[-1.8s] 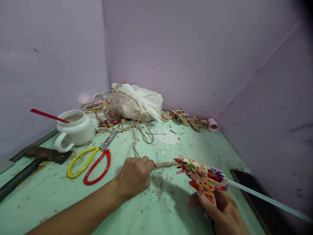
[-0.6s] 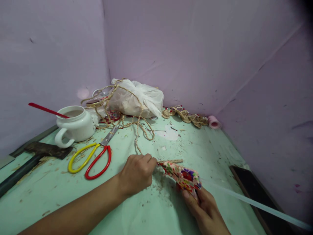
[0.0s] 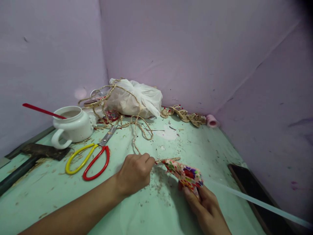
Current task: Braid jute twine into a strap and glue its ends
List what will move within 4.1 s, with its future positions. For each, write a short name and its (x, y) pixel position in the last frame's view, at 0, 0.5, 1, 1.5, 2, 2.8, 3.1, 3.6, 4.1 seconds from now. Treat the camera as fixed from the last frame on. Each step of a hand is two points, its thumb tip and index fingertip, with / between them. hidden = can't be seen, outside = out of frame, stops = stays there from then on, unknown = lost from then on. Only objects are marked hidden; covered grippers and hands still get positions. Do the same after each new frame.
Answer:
floral hot glue gun: (186, 176) (206, 162) (200, 151) stops
braided jute twine: (138, 153) (140, 152) (144, 153) (148, 156) (149, 156) (154, 154) (153, 155) (152, 155) (150, 157)
small red tie: hidden (156, 163) (158, 167) (161, 171) (162, 172) (168, 168) (165, 170) (167, 168) (164, 169)
left hand: (144, 165)/(149, 168) (146, 164)/(149, 168) (149, 166)/(156, 168) (153, 170)/(156, 174) (154, 171)/(157, 175) (170, 171)/(165, 163) (167, 168)/(162, 165) (166, 166)/(161, 169) (161, 171)/(162, 177)
right hand: (183, 187)/(181, 190) (201, 169)/(202, 182) (204, 156)/(206, 160) (175, 178)/(170, 173) (174, 179)/(171, 179) (173, 174)/(174, 182) (171, 177)/(172, 185) (172, 174)/(174, 183) (170, 177)/(172, 186)

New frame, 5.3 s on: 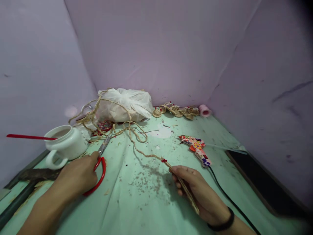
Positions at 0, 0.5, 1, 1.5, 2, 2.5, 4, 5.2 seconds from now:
red and yellow scissors: (97, 162) (111, 163) (134, 164) (148, 158) (146, 157) (146, 161) stops
braided jute twine: (147, 155) (152, 151) (158, 147) (156, 152) (156, 152) (158, 155) (161, 158) (160, 158)
small red tie: (164, 161) (169, 156) (173, 151) (164, 162) (163, 166) (165, 172) (168, 173) (167, 169)

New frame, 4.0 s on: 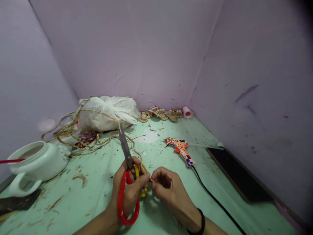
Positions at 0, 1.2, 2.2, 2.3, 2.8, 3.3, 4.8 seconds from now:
red and yellow scissors: (130, 173) (131, 171) (140, 180) (139, 181) (139, 180) (139, 179) (79, 180)
braided jute twine: (143, 166) (142, 166) (147, 156) (147, 157) (146, 156) (146, 156) (145, 160)
small red tie: (151, 180) (150, 177) (157, 169) (156, 169) (155, 169) (156, 170) (154, 174)
left hand: (148, 173)/(138, 165) (147, 173)/(138, 162) (129, 184)/(141, 170) (130, 183)/(141, 170) (128, 183)/(140, 168) (127, 186)/(140, 168) (78, 176)/(80, 175)
right hand: (150, 186)/(152, 181) (151, 189)/(154, 172) (158, 177)/(163, 163) (157, 179)/(163, 163) (154, 178)/(165, 160) (154, 179)/(168, 165) (154, 180)/(162, 165)

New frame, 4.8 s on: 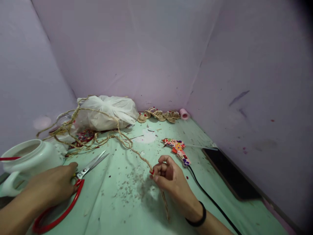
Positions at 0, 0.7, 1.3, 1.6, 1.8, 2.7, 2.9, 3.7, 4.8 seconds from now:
braided jute twine: (144, 159) (137, 178) (140, 183) (142, 184) (142, 184) (137, 169) (138, 171) (141, 173) (140, 170)
small red tie: (152, 172) (141, 179) (142, 183) (142, 185) (142, 184) (139, 170) (140, 171) hidden hidden
left hand: (75, 175)/(76, 175) (133, 177)/(140, 182) (139, 184)/(143, 184) (137, 184)/(142, 187) (136, 185)/(141, 188) (136, 172)/(137, 176) (138, 173)/(138, 177) (141, 174)/(141, 181) (141, 171)/(141, 175)
right hand: (153, 178)/(160, 164) (150, 196)/(150, 162) (162, 177)/(160, 179) (162, 179)/(162, 181) (163, 180)/(163, 181) (175, 160)/(180, 177) (160, 166)/(166, 184) (144, 173)/(144, 179) (145, 173)/(146, 174)

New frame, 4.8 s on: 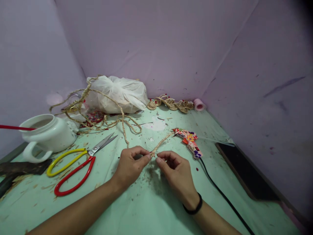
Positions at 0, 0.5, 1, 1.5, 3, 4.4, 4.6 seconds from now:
braided jute twine: (151, 155) (152, 159) (151, 158) (155, 169) (157, 167) (155, 167) (155, 169)
small red tie: hidden hidden (155, 169) hidden hidden (170, 175) hidden
left hand: (152, 156)/(151, 159) (153, 159)/(153, 163) (151, 157)/(152, 161) (149, 167)/(155, 171) (155, 171)/(159, 167) (153, 168)/(154, 174) (152, 170)/(155, 176)
right hand: (156, 158)/(156, 160) (156, 162)/(154, 166) (159, 172)/(161, 179) (164, 169)/(160, 169) (164, 169)/(163, 171) (174, 167)/(164, 163) (165, 171)/(160, 167)

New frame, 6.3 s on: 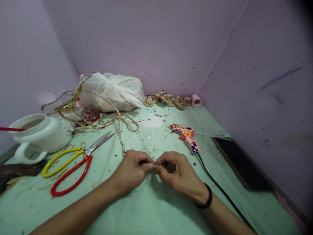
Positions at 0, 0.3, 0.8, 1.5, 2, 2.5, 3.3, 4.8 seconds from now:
braided jute twine: (155, 166) (154, 165) (152, 165) (154, 167) (154, 166) (142, 146) (136, 143) (139, 144)
left hand: (152, 165)/(156, 169) (151, 163)/(155, 168) (154, 158)/(147, 170) (152, 169)/(150, 176) (149, 167)/(148, 173) (141, 148)/(141, 154) (137, 144)/(137, 150) (138, 145)/(140, 151)
right hand: (159, 168)/(156, 170) (157, 169)/(156, 169) (160, 166)/(159, 169) (158, 170)/(157, 173) (157, 167)/(156, 170) (194, 138)/(192, 145) (184, 143)/(190, 146) (189, 146)/(189, 152)

